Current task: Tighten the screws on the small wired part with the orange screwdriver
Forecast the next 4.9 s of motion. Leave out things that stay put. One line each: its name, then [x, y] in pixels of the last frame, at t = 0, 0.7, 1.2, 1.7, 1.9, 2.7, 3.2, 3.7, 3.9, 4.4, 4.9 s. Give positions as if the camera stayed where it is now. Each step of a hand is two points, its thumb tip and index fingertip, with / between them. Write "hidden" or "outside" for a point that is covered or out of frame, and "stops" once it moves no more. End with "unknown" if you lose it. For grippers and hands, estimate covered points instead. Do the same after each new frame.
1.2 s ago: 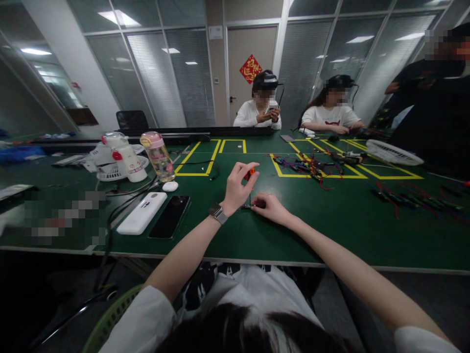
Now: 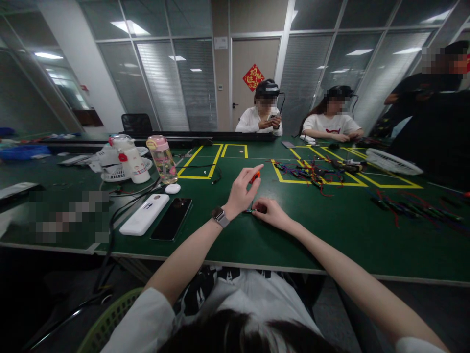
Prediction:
left hand: [260, 179]/[264, 167] [258, 179]/[263, 165] [256, 177]/[263, 166] [254, 175]/[259, 170] [256, 175]/[258, 171] [260, 178]/[260, 172] [256, 176]/[261, 166] [253, 174]/[261, 166] stops

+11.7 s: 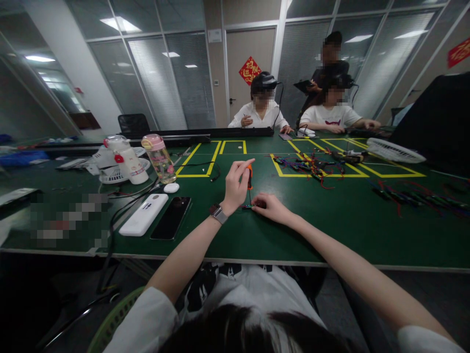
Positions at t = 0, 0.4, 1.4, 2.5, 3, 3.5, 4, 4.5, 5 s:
left hand: [249, 169]/[256, 161] [252, 170]/[256, 163] [255, 172]/[258, 164] [252, 171]/[259, 160] [260, 174]/[258, 167] [256, 172]/[258, 163] [250, 169]/[257, 160] [252, 170]/[259, 162] [254, 171]/[259, 164]

